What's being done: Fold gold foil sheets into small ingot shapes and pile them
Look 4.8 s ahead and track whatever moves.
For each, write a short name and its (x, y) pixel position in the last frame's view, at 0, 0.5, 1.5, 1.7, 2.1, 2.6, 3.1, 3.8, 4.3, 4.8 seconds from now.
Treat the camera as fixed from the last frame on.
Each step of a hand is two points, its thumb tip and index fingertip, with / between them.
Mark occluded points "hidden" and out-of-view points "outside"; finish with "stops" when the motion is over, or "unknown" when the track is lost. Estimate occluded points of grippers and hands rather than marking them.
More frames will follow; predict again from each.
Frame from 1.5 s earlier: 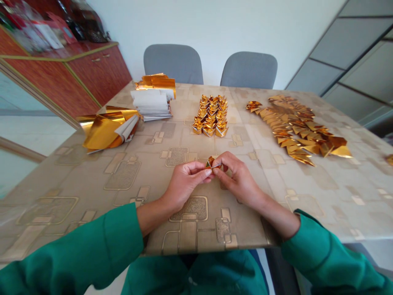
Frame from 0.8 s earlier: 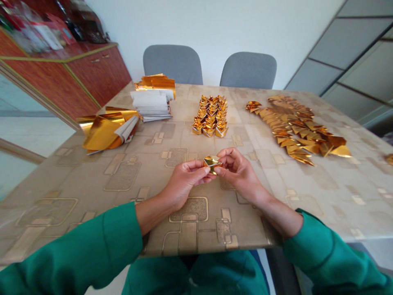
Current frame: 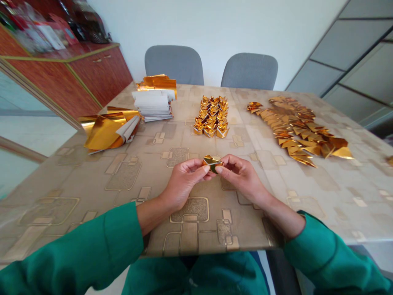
right hand: (216, 169)/(221, 172) (217, 169)/(227, 160) (218, 170)/(217, 171) (216, 171)/(216, 171) (216, 171)/(215, 172) (216, 172)/(216, 172) (214, 173)/(221, 165) (211, 171)/(220, 177) stops

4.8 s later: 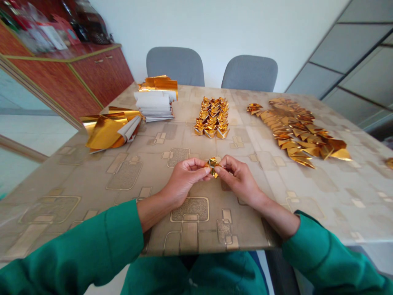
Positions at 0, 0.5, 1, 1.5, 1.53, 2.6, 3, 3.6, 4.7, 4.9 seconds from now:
folded gold foil ingot: (213, 166) (211, 162) (211, 162) (213, 159) (214, 159) (215, 161) (214, 161) (214, 160) (218, 179) (217, 178)
left hand: (215, 169)/(208, 168) (213, 167)/(210, 167) (212, 165)/(210, 164) (208, 162)/(204, 160) (208, 162)/(204, 160) (208, 163)/(206, 163) (208, 163)/(205, 164) (209, 162)/(206, 162) (215, 174)/(215, 178) (214, 174)/(214, 178)
right hand: (215, 168)/(222, 175) (216, 165)/(220, 173) (211, 172)/(215, 176) (217, 165)/(222, 173) (217, 165)/(222, 173) (216, 166)/(221, 173) (216, 165)/(220, 174) (215, 167)/(218, 176) (222, 169)/(230, 182) (224, 168)/(231, 180)

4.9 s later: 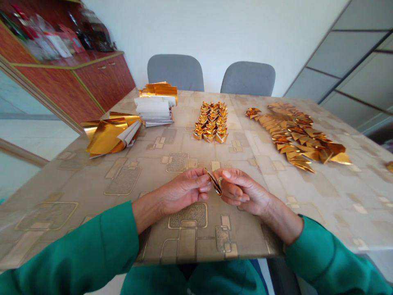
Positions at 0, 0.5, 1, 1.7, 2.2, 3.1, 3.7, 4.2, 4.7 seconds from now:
folded gold foil ingot: (216, 184) (217, 187) (216, 183) (210, 181) (210, 181) (214, 173) (212, 168) stops
left hand: (211, 180)/(212, 183) (213, 183)/(212, 185) (210, 181)/(208, 175) (214, 178)/(210, 172) (214, 178)/(212, 171) (210, 172)/(209, 165) (208, 168)/(201, 166) (210, 171)/(202, 167) (210, 171)/(208, 163)
right hand: (222, 173)/(229, 186) (223, 174)/(232, 189) (220, 176)/(227, 183) (217, 175)/(226, 185) (217, 174)/(226, 185) (220, 167)/(218, 173) (213, 176)/(212, 165) (215, 177)/(213, 168) (217, 172)/(218, 174)

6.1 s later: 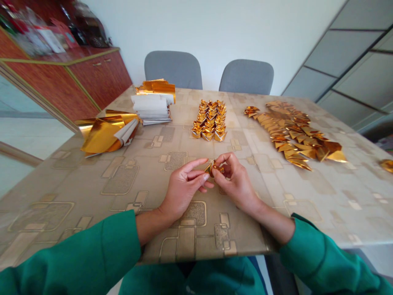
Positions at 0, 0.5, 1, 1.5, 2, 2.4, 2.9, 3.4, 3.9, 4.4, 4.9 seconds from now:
left hand: (213, 174)/(208, 160) (212, 171)/(208, 158) (210, 170)/(207, 159) (209, 171)/(205, 163) (208, 172)/(207, 163) (210, 173)/(209, 165) (212, 174)/(211, 165) (214, 175)/(211, 169) (216, 176)/(209, 171) stops
right hand: (213, 170)/(218, 167) (212, 170)/(219, 170) (211, 171)/(218, 168) (211, 174)/(212, 172) (211, 177)/(212, 175) (210, 178)/(208, 171) (217, 171)/(221, 172) (216, 172)/(219, 170) (219, 169)/(218, 170) (219, 167)/(216, 171) (216, 172)/(216, 168)

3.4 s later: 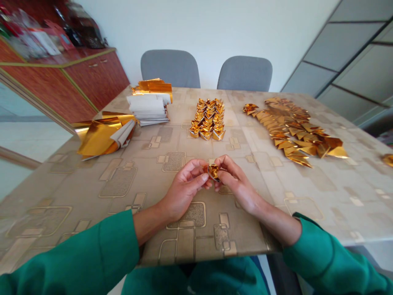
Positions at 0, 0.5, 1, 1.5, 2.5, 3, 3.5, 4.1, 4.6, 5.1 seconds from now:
left hand: (212, 175)/(209, 169) (214, 176)/(207, 171) (213, 175)/(205, 170) (213, 175)/(204, 170) (209, 171)/(210, 165) (207, 168)/(206, 163) (207, 171)/(207, 165) (205, 170)/(204, 163) (210, 175)/(206, 165) (210, 174)/(205, 165)
right hand: (214, 172)/(217, 170) (217, 168)/(216, 170) (217, 167)/(214, 170) (214, 172)/(214, 168) (211, 177)/(210, 168) (209, 176)/(214, 171) (208, 183)/(210, 180) (210, 181)/(213, 171) (211, 181)/(212, 177) (211, 179)/(209, 173)

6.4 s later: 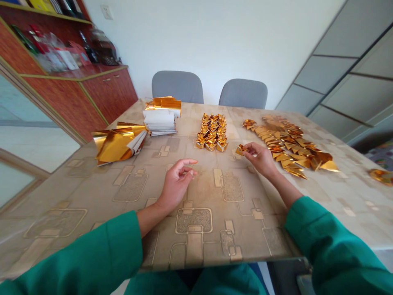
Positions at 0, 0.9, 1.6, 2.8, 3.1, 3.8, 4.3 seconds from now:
folded gold foil ingot: (240, 150) (238, 128) (227, 119) stops
gold foil sheet with white back: (115, 144) (115, 144) (115, 144) (115, 139) (106, 135) (212, 162) (207, 183)
left hand: (197, 171)/(197, 163) (195, 171)/(198, 166) (194, 170)/(200, 168) (125, 151)/(123, 155) (92, 133)/(91, 139) (202, 171)/(206, 164) (202, 213)/(204, 188)
right hand: (242, 152)/(242, 150) (238, 128)/(239, 126) (230, 120)/(230, 116) (222, 174)/(219, 174) (220, 176)/(218, 177) (218, 183)/(222, 153) (218, 198)/(210, 187)

